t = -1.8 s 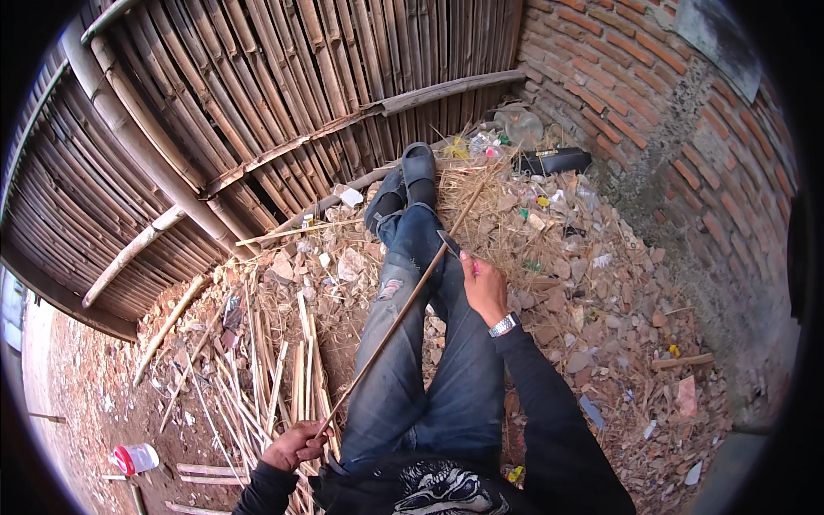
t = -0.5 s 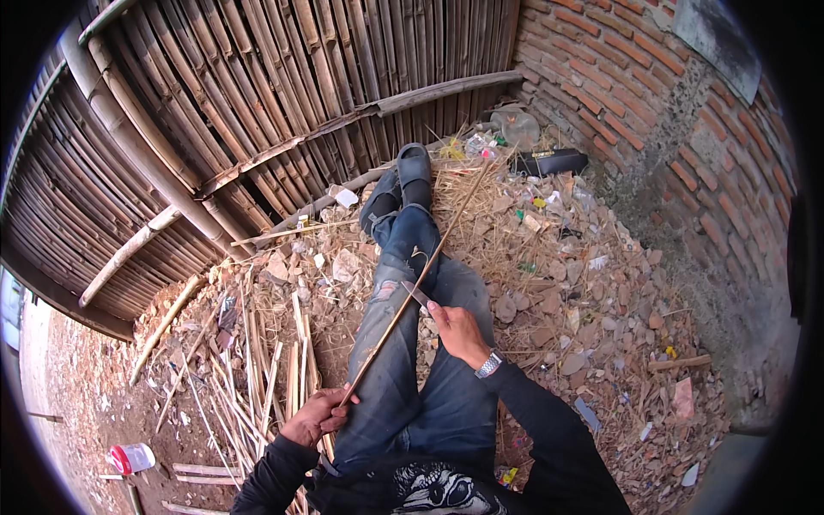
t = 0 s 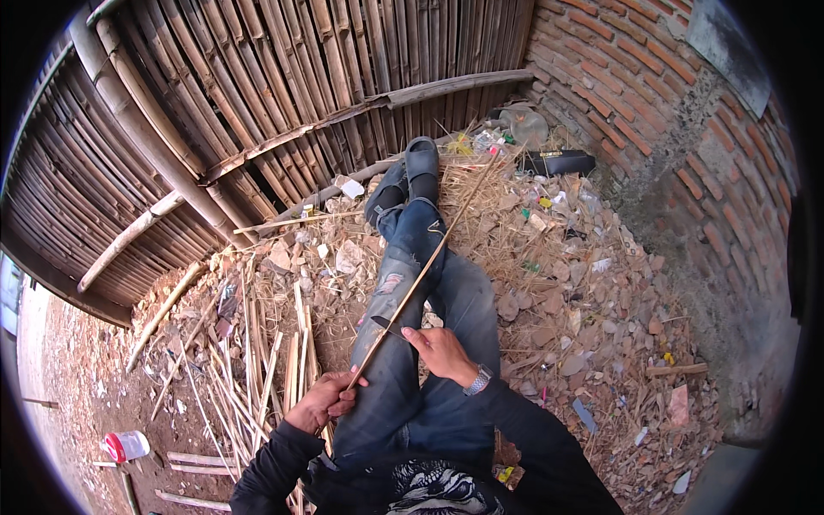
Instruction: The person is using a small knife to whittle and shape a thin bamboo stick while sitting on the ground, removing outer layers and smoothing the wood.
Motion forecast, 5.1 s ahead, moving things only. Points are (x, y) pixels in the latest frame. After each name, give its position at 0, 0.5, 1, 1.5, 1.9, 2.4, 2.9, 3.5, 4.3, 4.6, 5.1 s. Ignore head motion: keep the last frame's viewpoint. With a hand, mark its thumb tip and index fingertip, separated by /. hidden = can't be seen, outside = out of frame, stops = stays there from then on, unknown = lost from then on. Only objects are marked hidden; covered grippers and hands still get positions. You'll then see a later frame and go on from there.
long thin bamboo strip: (424, 273) (427, 270) (438, 264) (400, 233) (443, 285) (418, 306) (437, 270) (396, 312) (431, 264) (422, 273) (378, 325)
small knife with pink handle: (400, 331) (421, 312) (402, 338) (379, 406) (557, 264) (454, 263) (401, 337) (456, 264) (399, 323) (400, 332) (472, 219)
left hand: (354, 369)/(364, 386) (357, 366)/(364, 387) (356, 365)/(353, 377) (363, 356)/(366, 365) (344, 388)/(341, 403) (333, 402)/(331, 422) (360, 371)/(358, 391) (299, 417)/(298, 422) (356, 363)/(353, 371) (341, 373)/(345, 391) (287, 421)/(294, 435)
right hand: (408, 327)/(425, 348) (422, 309)/(430, 340) (402, 354)/(421, 360) (389, 413)/(403, 416) (541, 270)/(547, 279) (462, 263)/(461, 271) (409, 336)/(416, 353) (462, 265)/(467, 281) (408, 325)/(416, 340) (410, 333)/(422, 350) (473, 222)/(476, 238)

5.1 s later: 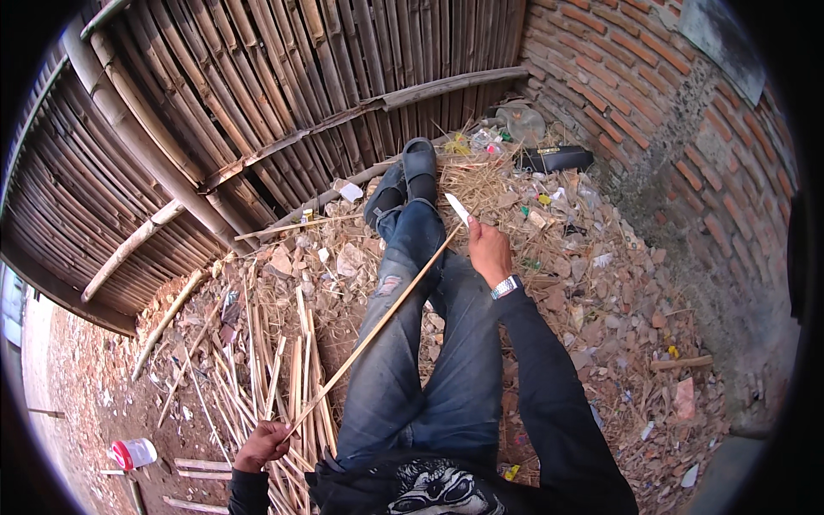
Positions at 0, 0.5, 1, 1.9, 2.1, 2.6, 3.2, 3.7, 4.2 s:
long thin bamboo strip: (377, 327) (413, 282) (404, 285) (380, 333) (386, 326) (410, 299) (417, 292) (416, 276) (421, 269)
small knife with pink handle: (467, 219) (407, 299) (412, 308) (466, 221) (466, 218) (408, 308) (466, 232) (411, 315) (390, 337)
left hand: (289, 425)/(297, 438) (341, 383)/(350, 401) (346, 387)/(355, 397) (297, 430)/(306, 440) (291, 428)/(299, 442) (322, 400)/(331, 417) (337, 392)/(331, 416) (344, 385)/(343, 404) (350, 372)/(348, 383)
right hand: (468, 221)/(472, 237) (412, 300)/(420, 315) (397, 321)/(417, 336) (446, 232)/(460, 247) (463, 221)/(473, 239) (413, 310)/(429, 327) (466, 237)/(470, 255) (421, 313)/(429, 331) (398, 335)/(412, 351)

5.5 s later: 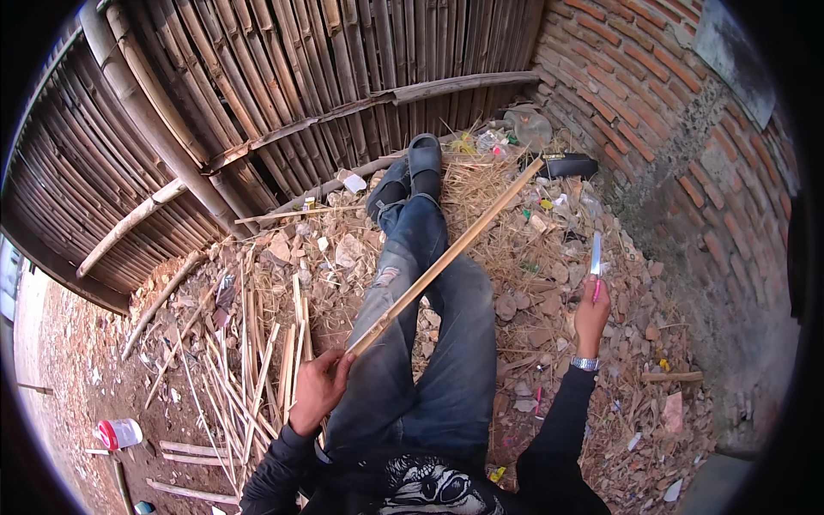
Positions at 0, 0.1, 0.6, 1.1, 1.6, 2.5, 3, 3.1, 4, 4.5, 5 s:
long thin bamboo strip: (444, 260) (441, 268) (385, 318) (422, 276) (428, 274) (406, 305) (431, 268) (431, 269) (427, 267) (432, 266) (426, 273)
small knife with pink handle: (596, 268) (583, 263) (489, 238) (423, 283) (417, 301) (421, 286) (370, 348) (369, 341) (365, 361) (390, 322) (410, 310)
left hand: (353, 352)/(347, 353) (348, 362)/(342, 363) (285, 400)/(282, 403) (328, 367)/(326, 369) (337, 364)/(327, 365) (305, 380)/(293, 387) (343, 363)/(328, 373) (342, 363)/(328, 372) (349, 360)/(338, 368) (352, 362)/(339, 371) (343, 368)/(333, 374)
right hand: (591, 277)/(587, 283) (580, 274)/(575, 281) (492, 243)/(492, 257) (430, 285)/(437, 307) (420, 300)/(429, 322) (427, 287)/(432, 307) (377, 342)/(392, 363) (376, 342)/(390, 362) (375, 363)/(382, 360) (384, 336)/(406, 339) (406, 320)/(418, 327)

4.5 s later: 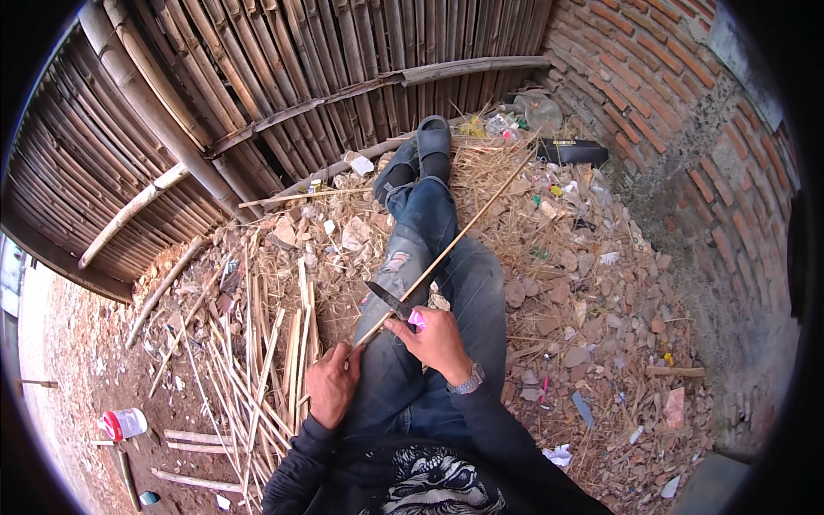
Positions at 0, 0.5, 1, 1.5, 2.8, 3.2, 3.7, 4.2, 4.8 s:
long thin bamboo strip: (445, 251) (438, 258) (427, 273) (438, 255) (405, 302) (395, 308) (398, 308) (410, 296) (418, 282)
small knife with pink handle: (400, 308) (422, 296) (413, 291) (431, 276) (491, 228) (451, 261) (486, 246) (482, 242) (413, 293)
left hand: (361, 349)/(347, 358) (351, 355)/(340, 361) (336, 370)/(326, 371) (351, 358)/(342, 361) (287, 398)/(279, 399) (280, 399)/(275, 397) (285, 397)/(279, 398) (295, 392)/(291, 392) (310, 380)/(306, 382)
right hand: (395, 323)/(417, 327) (418, 307)/(430, 314) (423, 285)/(432, 302) (427, 289)/(436, 309) (489, 234)/(491, 253) (463, 259)/(467, 275) (479, 252)/(477, 269) (480, 249)/(475, 262) (421, 298)/(428, 309)

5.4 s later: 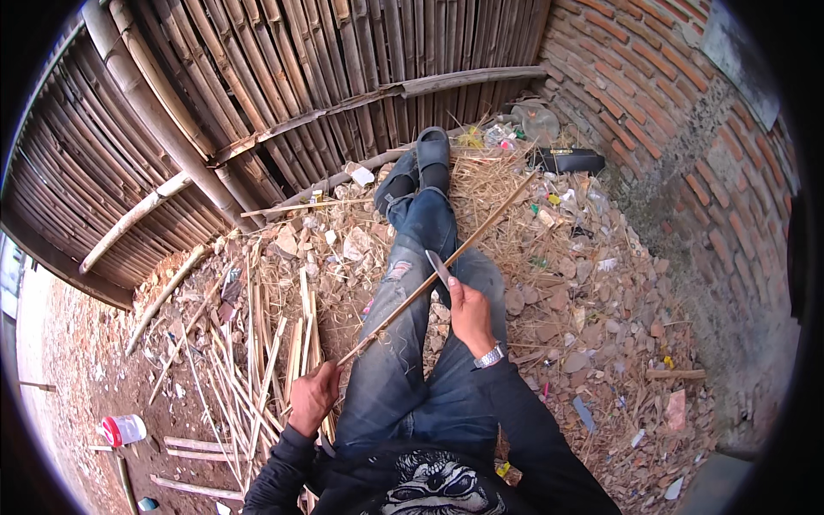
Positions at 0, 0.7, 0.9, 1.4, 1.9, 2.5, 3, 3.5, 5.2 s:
long thin bamboo strip: (436, 273) (440, 275) (432, 275) (429, 288) (446, 268) (446, 259) (449, 259) (460, 261) (446, 260)
small knife with pink handle: (445, 276) (507, 223) (479, 254) (476, 259) (509, 232) (401, 311) (427, 311) (400, 311) (399, 314)
left hand: (339, 372)/(334, 369) (331, 371)/(333, 363) (329, 375)/(331, 365) (317, 376)/(320, 365) (333, 369)/(335, 359) (353, 356)/(351, 348) (359, 351)/(358, 343) (359, 354)/(362, 342) (361, 356)/(352, 364)
right hand: (451, 281)/(452, 298) (506, 231)/(500, 244) (482, 256)/(481, 268) (487, 254)/(489, 276) (498, 243)/(497, 268) (418, 305)/(426, 322) (429, 302)/(439, 333) (402, 322)/(413, 322) (413, 327)/(410, 310)

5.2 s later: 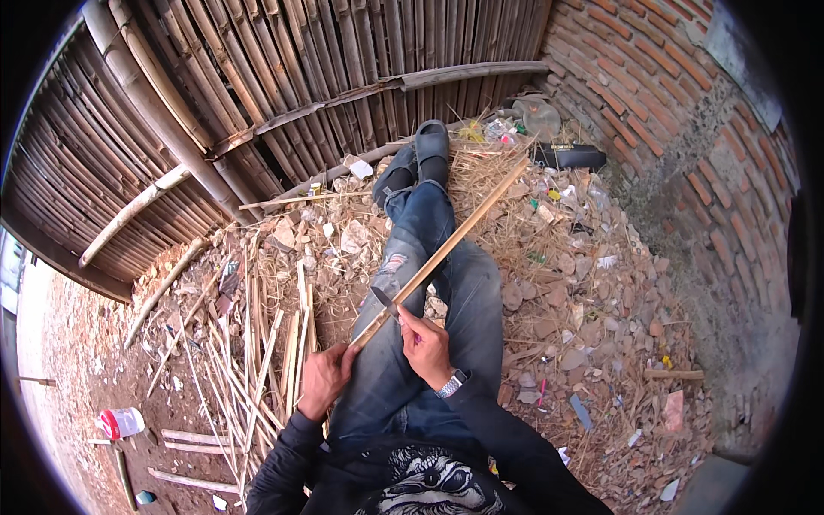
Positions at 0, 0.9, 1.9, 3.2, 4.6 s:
long thin bamboo strip: (440, 254) (410, 287) (441, 250) (427, 271) (431, 271)
small knife with pink handle: (393, 308) (450, 244) (413, 294) (540, 257) (431, 277)
left hand: (354, 350)/(346, 358) (309, 383)/(304, 380) (356, 349)/(351, 344) (333, 371)/(330, 382) (347, 362)/(341, 359)
right hand: (407, 321)/(404, 304) (458, 254)/(459, 237) (408, 306)/(409, 297) (518, 265)/(534, 268) (434, 284)/(442, 294)

